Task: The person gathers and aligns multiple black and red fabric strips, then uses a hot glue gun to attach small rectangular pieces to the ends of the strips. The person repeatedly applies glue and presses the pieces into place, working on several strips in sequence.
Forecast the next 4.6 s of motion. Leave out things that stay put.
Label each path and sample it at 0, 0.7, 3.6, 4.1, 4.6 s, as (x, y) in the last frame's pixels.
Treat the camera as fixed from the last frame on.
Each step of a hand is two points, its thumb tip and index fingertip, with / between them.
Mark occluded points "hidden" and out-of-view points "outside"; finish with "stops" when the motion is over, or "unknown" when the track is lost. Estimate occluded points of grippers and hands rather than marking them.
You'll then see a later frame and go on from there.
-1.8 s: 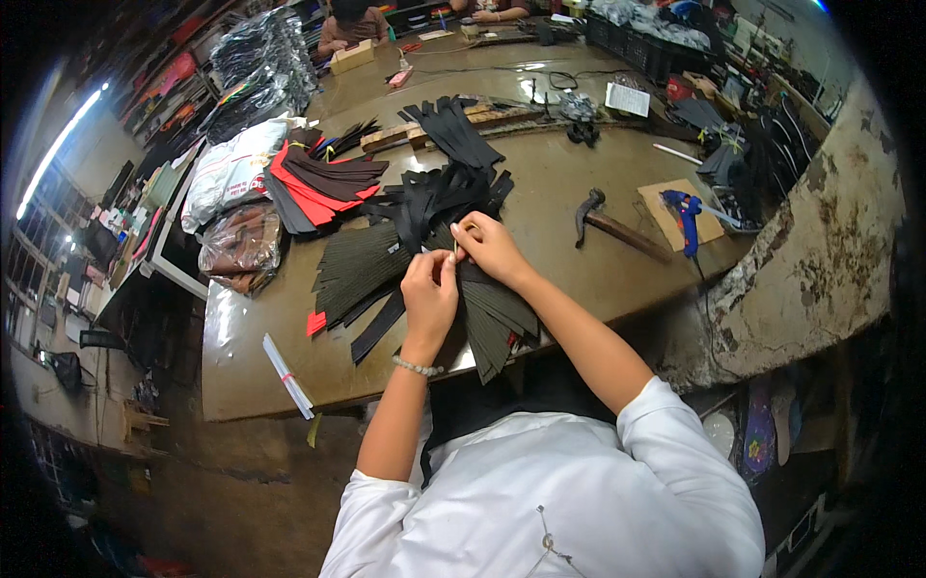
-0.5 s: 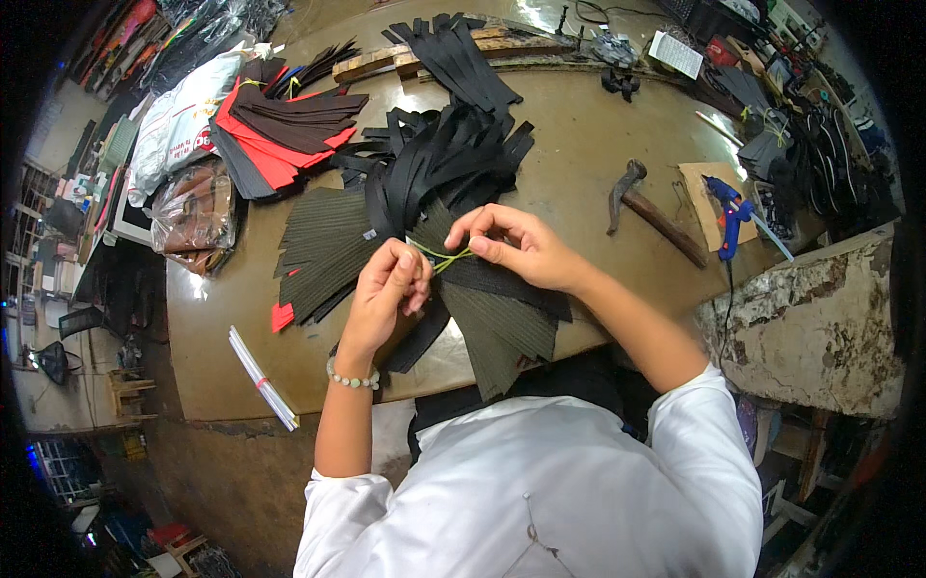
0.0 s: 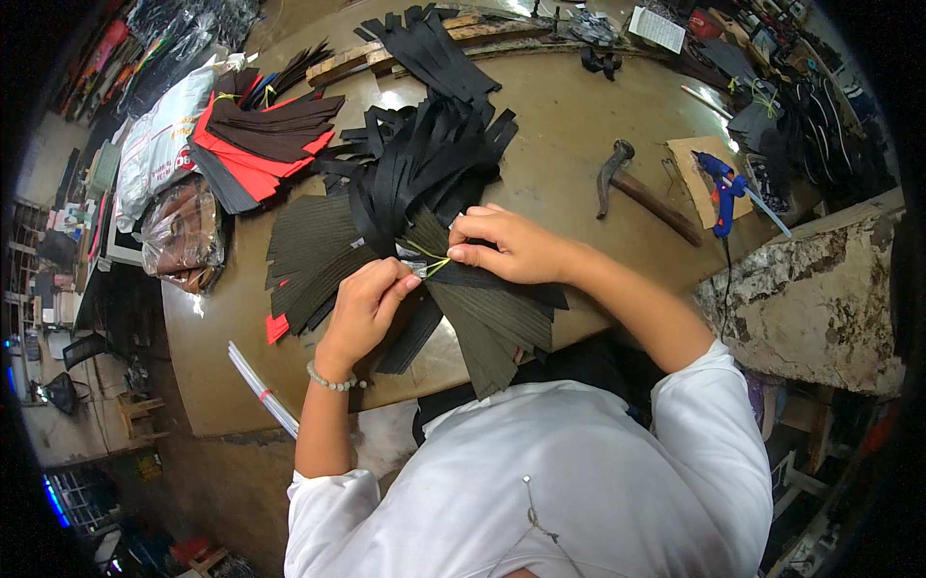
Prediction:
olive and black fabric strip bundle: (409, 246) (404, 228) (730, 61) stops
left hand: (415, 281)/(406, 282) (352, 306)/(373, 296) unknown
right hand: (455, 257)/(459, 253) (436, 260)/(478, 191) unknown

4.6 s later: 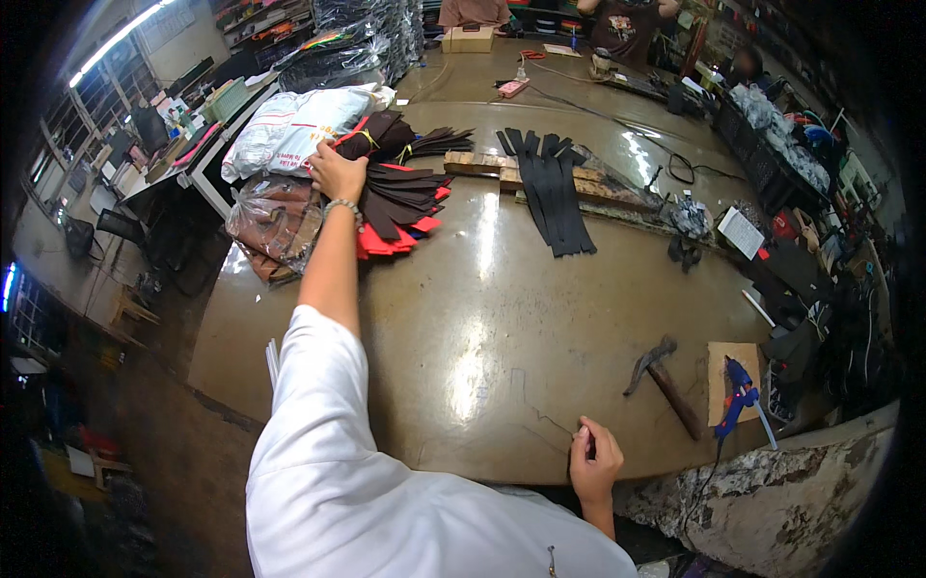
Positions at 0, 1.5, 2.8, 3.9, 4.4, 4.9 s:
brown and red fabric strip bundle: (383, 181) (437, 301) (448, 286) stops
yellow string: (368, 139) (474, 327) (362, 460) (312, 438) hidden hidden
left hand: (362, 161)/(325, 144) (458, 362)/(456, 356) (266, 446)/(268, 438) (242, 416)/(237, 410) (254, 399)/(247, 397) (212, 449)/(199, 446)
right hand: (584, 431)/(585, 421) (490, 323)/(486, 288) (456, 474)/(455, 467) (403, 468)/(380, 455) (400, 460)/(399, 444) (611, 547)/(569, 542)

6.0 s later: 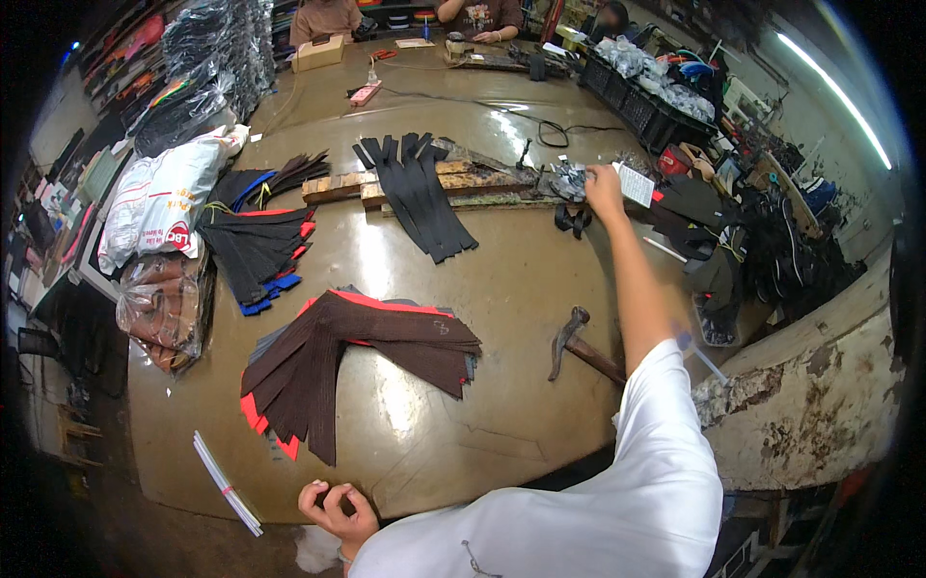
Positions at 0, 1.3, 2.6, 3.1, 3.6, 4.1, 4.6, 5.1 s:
bunch of white labels: (570, 181) (602, 167) (541, 271) (556, 250) (553, 282) stops
small bunch of dark labels: hidden hidden hidden hidden hidden hidden (549, 283) (454, 445)
left hand: (344, 492)/(343, 492) (342, 493)/(342, 490) (343, 486)/(346, 483) (345, 486)/(346, 481) (348, 485)/(348, 481) (350, 485)/(349, 481) (348, 480)/(348, 479) (436, 416)/(452, 392)
right hand: (583, 184)/(584, 167) (605, 166)/(606, 172) (539, 283)/(539, 263) (554, 250)/(553, 247) (581, 247)/(583, 232) (562, 249)/(560, 243) (543, 283)/(543, 274) (455, 443)/(452, 439)

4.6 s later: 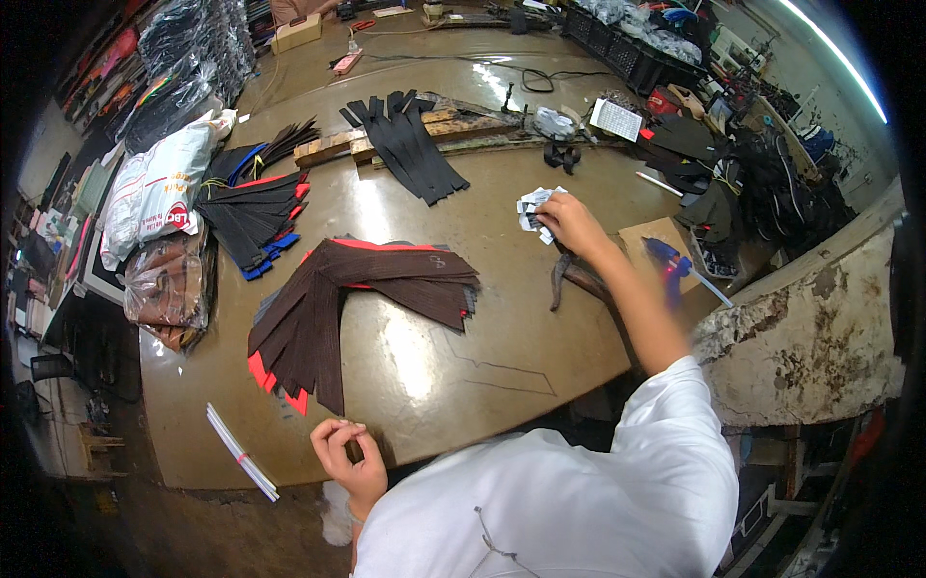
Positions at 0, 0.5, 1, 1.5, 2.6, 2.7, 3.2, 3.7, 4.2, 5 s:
small bunch of dark labels: (544, 220) (460, 383) (406, 388) (405, 393) (401, 381) (400, 376) (409, 370) (403, 370) (405, 371) (411, 375)
clear round container of labels: (554, 123) (554, 123) (554, 123) (554, 123) (554, 123) (554, 123) (554, 123) (554, 123) (554, 124) (595, 194)
left hand: (358, 430)/(358, 428) (439, 352)/(454, 329) (385, 360)/(399, 345) (387, 363)/(398, 347) (381, 365)/(396, 350) (380, 362)/(395, 349) (391, 356)/(408, 348) (388, 358)/(404, 350) (388, 356)/(406, 351) (390, 354)/(421, 341)
right hand: (538, 220)/(538, 211) (461, 380)/(458, 378) (522, 220)/(538, 212) (550, 187)/(553, 186) (594, 146)/(598, 142) (592, 150)/(598, 141) (602, 137)/(597, 137) (563, 205)/(558, 202) (563, 142)/(567, 133) (595, 211)/(604, 209)

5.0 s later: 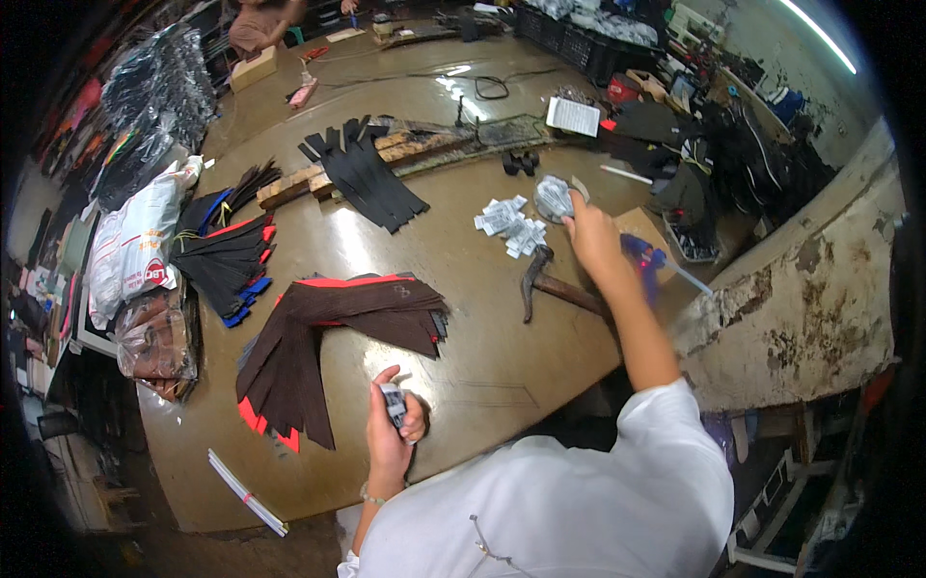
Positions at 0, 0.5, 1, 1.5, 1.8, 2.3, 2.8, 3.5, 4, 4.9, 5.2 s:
brown and red fabric strip bundle: (313, 319) (313, 319) (313, 319) (313, 319) (313, 319) (313, 319) (313, 319) (313, 319) (313, 319) (294, 314) (256, 320)
small bunch of dark labels: (394, 403) (430, 416) (571, 149) hidden hidden hidden hidden hidden hidden hidden hidden
clear round container of labels: (557, 198) (559, 199) (559, 199) (559, 202) (557, 201) (510, 119) (503, 126) stops
claw hammer with wooden handle: (561, 290) (561, 290) (561, 290) (561, 290) (561, 290) (561, 290) (561, 290) (564, 300) (585, 307) (598, 306) (603, 315)
left hand: (370, 386)/(399, 369) (392, 408)/(386, 361) (419, 415)/(443, 397) (432, 426)/(447, 412) (360, 456)/(365, 447) (367, 476)/(368, 469) (366, 470)/(367, 464) (360, 459)/(357, 450) (326, 368)/(252, 302) (303, 356)/(255, 328) (265, 349)/(204, 315)
right hand: (560, 214)/(570, 210) (432, 426)/(421, 409) (582, 159)/(584, 151) (571, 209)/(568, 184) (551, 227)/(566, 173) (497, 136)/(527, 102) (535, 218)/(542, 192) (576, 305)/(580, 292) (592, 313)/(605, 307) (597, 321)/(605, 303) (790, 519)/outside

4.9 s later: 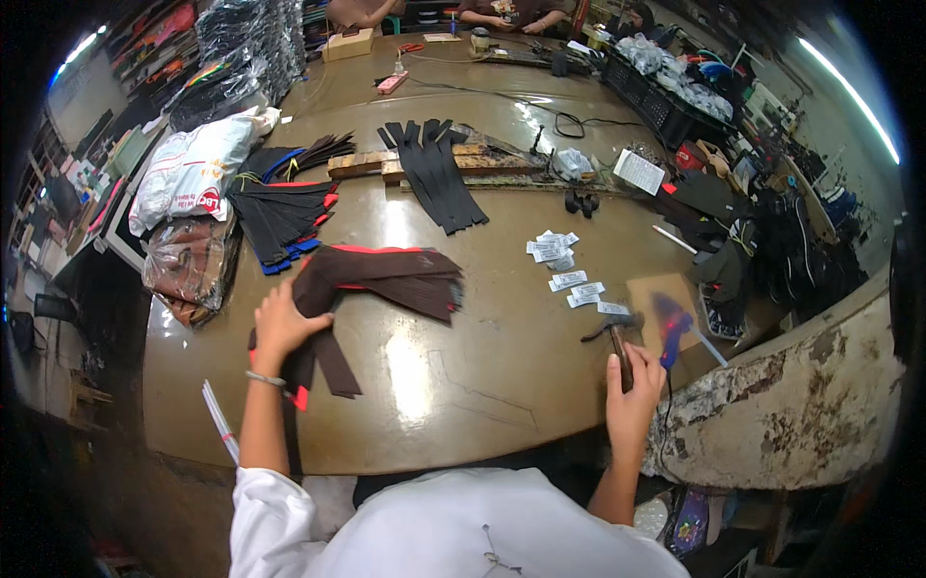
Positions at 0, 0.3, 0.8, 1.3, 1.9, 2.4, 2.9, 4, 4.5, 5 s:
brown and red fabric strip bundle: (333, 282) (296, 275) stops
black fabric strip: hidden hidden (405, 156) (405, 167) (418, 184) (440, 273) (432, 355) (412, 353) stops
blue hot glue gun: (671, 321) (671, 321) (671, 321) (671, 321) (671, 321) (671, 321) (671, 321) (671, 321) (681, 314) (479, 362)
left hand: (328, 323)/(290, 283) (295, 305)/(247, 254) (428, 216)/(429, 211) (428, 211)/(426, 211) (424, 211)/(416, 209) (434, 269)/(426, 265) (423, 444)/(423, 435) (431, 465)/(428, 452) stops
right hand: (616, 365)/(627, 351) (757, 570)/outside (539, 367)/(528, 378) (532, 369)/(529, 376) (533, 367)/(529, 376) (516, 364)/(505, 364) (434, 282)/(433, 282) (430, 272)/(444, 245) (675, 320)/(697, 307) (479, 376)/(488, 336)

